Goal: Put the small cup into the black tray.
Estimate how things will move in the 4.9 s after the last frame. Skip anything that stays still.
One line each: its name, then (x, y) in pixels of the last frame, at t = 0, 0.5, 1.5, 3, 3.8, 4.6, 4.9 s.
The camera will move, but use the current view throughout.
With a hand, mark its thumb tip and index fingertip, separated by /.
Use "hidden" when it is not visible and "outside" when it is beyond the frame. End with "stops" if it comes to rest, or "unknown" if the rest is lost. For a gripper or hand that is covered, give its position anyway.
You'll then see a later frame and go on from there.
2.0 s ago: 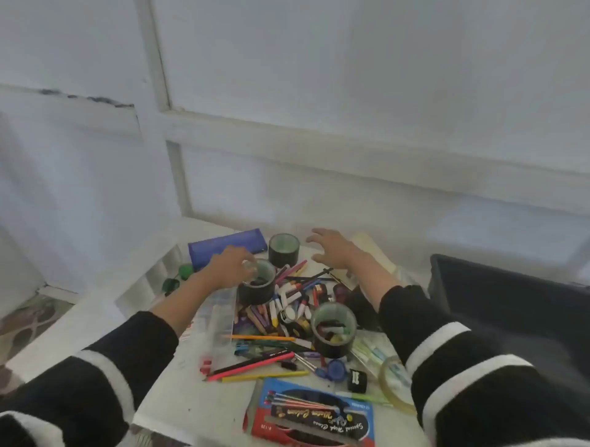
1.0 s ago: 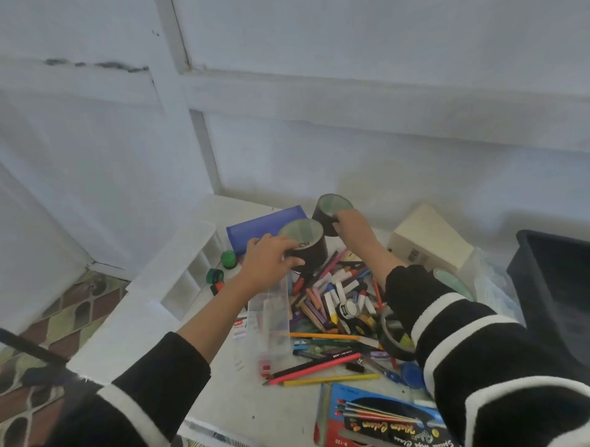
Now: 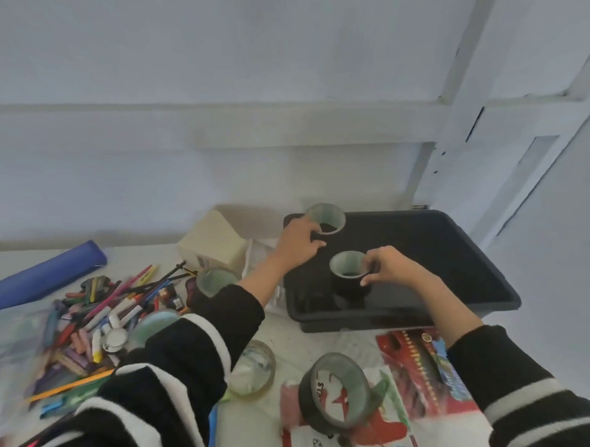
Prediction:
black tape roll with pale green core: (324, 224) (317, 243) (313, 250) stops
black tape roll with pale green core: (349, 274) (348, 280) (318, 283) stops
black tape roll with pale green core: (152, 330) (152, 330) (152, 330) (162, 294) (371, 269) (359, 276) (360, 275)
black tape roll with pale green core: (214, 287) (214, 287) (214, 287) (204, 260) (387, 225) (348, 244) (348, 243)
left hand: (324, 242)/(318, 237) (309, 257)/(305, 248) (291, 247)/(303, 238) (155, 300)/(152, 289) (359, 281)/(369, 274) (350, 295)/(350, 296) (356, 294)/(362, 285)
right hand: (361, 286)/(365, 275) (362, 295)/(365, 285) (328, 297)/(331, 286) (195, 263)/(205, 248) (387, 239)/(384, 226) (353, 252)/(343, 252) (355, 246)/(342, 248)

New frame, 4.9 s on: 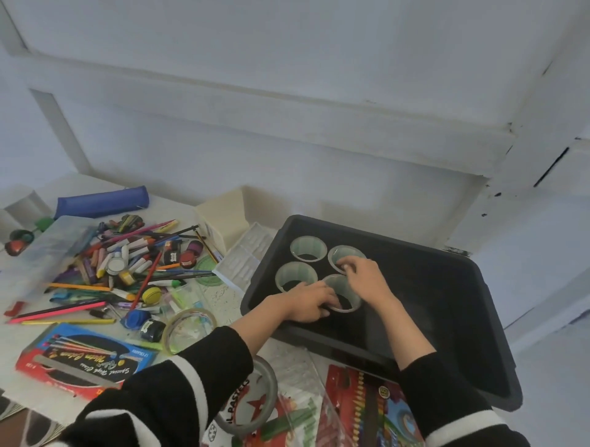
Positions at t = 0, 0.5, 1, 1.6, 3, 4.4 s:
thin clear yellowish tape roll: (189, 334) (189, 334) (191, 334) (222, 282) (380, 322) (380, 322)
large dark grey tape roll: (246, 396) (246, 396) (259, 389) (319, 317) (389, 277) (390, 274)
left hand: (326, 313)/(340, 306) (202, 276)/(218, 278) (183, 316)/(186, 312) (204, 276)/(203, 276) (361, 305)/(363, 274) (141, 278)/(151, 276)
right hand: (348, 264)/(336, 262) (289, 295)/(275, 294) (246, 366)/(257, 344) (336, 323)/(335, 315) (404, 279)/(407, 287) (200, 275)/(185, 276)

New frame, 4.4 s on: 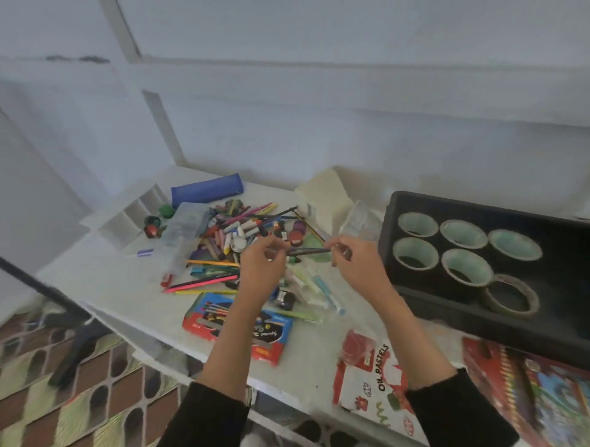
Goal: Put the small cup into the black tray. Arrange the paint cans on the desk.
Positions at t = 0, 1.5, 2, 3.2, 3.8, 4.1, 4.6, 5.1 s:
clear plastic box: (180, 240) (158, 242) (133, 277) (138, 295) stops
blue paint pot: (265, 290) (265, 290) (265, 290) (260, 288) (162, 293) (161, 304) (159, 312) (159, 312)
left hand: (281, 251)/(290, 249) (133, 270)/(132, 253) (104, 295)/(118, 253) (104, 303)/(128, 265) (106, 303)/(129, 265) (104, 302)/(128, 264) (102, 302)/(127, 264) (94, 300)/(126, 265)
right hand: (335, 248)/(323, 249) (177, 246)/(172, 238) (159, 274)/(150, 267) (255, 289)/(270, 275) (167, 301)/(166, 285) (163, 314)/(166, 295) (170, 294)/(173, 288) (278, 300)/(292, 296)

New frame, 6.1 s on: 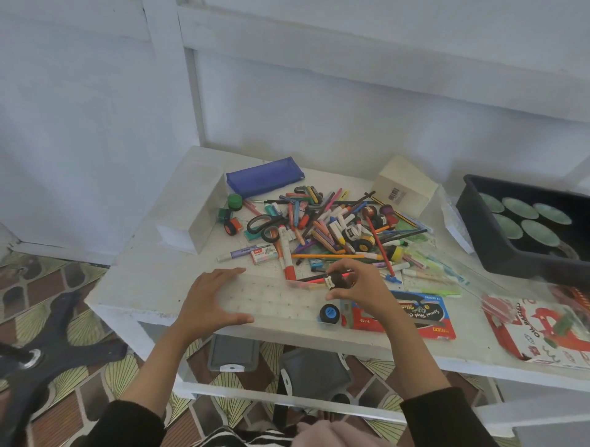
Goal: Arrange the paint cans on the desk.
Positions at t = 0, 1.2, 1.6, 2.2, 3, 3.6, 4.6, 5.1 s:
black paint pot: (339, 280) (329, 297) stops
ochre yellow paint pot: (362, 245) (362, 245) (363, 245) (329, 258) (309, 310) stops
lemon yellow paint pot: (395, 253) (395, 253) (395, 253) (395, 253) (395, 253) (394, 252) (309, 289) (310, 292)
right hand: (324, 298)/(326, 274) (320, 287)/(331, 281) (360, 247)/(371, 225) (324, 259)/(318, 249) (305, 314)/(296, 301) (405, 255)/(385, 242) (313, 295)/(294, 292) (340, 237)/(325, 218)

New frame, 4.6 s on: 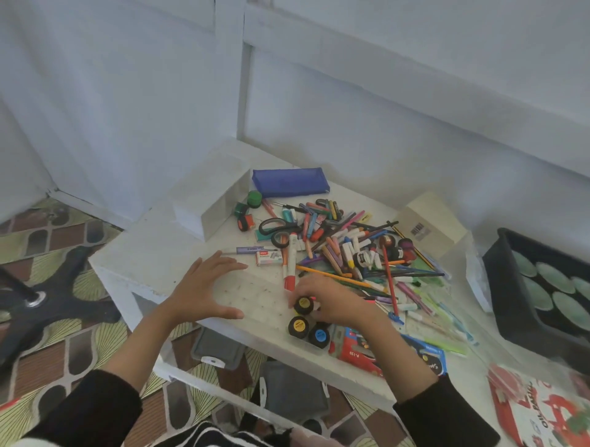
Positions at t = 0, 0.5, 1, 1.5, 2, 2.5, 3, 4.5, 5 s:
white paint pot: hidden hidden (367, 260) (280, 300) (280, 319) stops
dark blue paint pot: (394, 253) hidden hidden hidden hidden hidden (397, 251) (290, 289) (285, 298)
right hand: (307, 312)/(288, 304) (350, 259)/(339, 237) (358, 266)/(364, 251) (277, 309)/(267, 288) (269, 312)/(270, 311) (372, 265)/(368, 265) (408, 252)/(404, 246) (283, 297)/(291, 280) (284, 303)/(285, 288)

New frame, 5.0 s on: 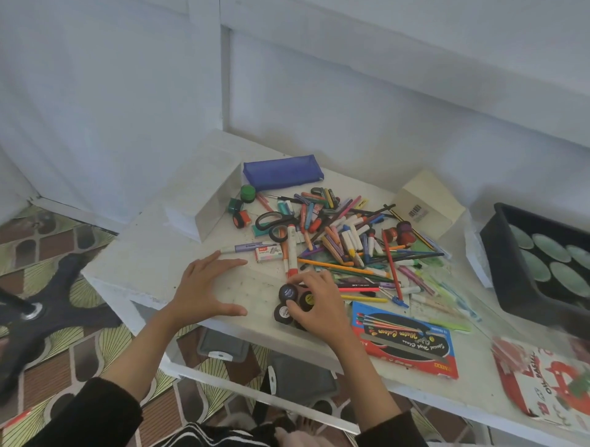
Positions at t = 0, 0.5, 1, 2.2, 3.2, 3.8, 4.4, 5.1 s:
red paint pot: (406, 239) (406, 239) (406, 239) (408, 233) (262, 303) stops
orange-brown paint pot: (390, 235) (390, 235) (390, 235) (390, 235) (390, 235) (390, 235) (387, 232) (297, 263)
right hand: (288, 299)/(287, 284) (294, 301)/(283, 282) (306, 289)/(295, 256) (405, 229)/(416, 215) (261, 310)/(250, 291) (344, 235)/(331, 229) (384, 236)/(383, 230) (283, 278)/(282, 262)

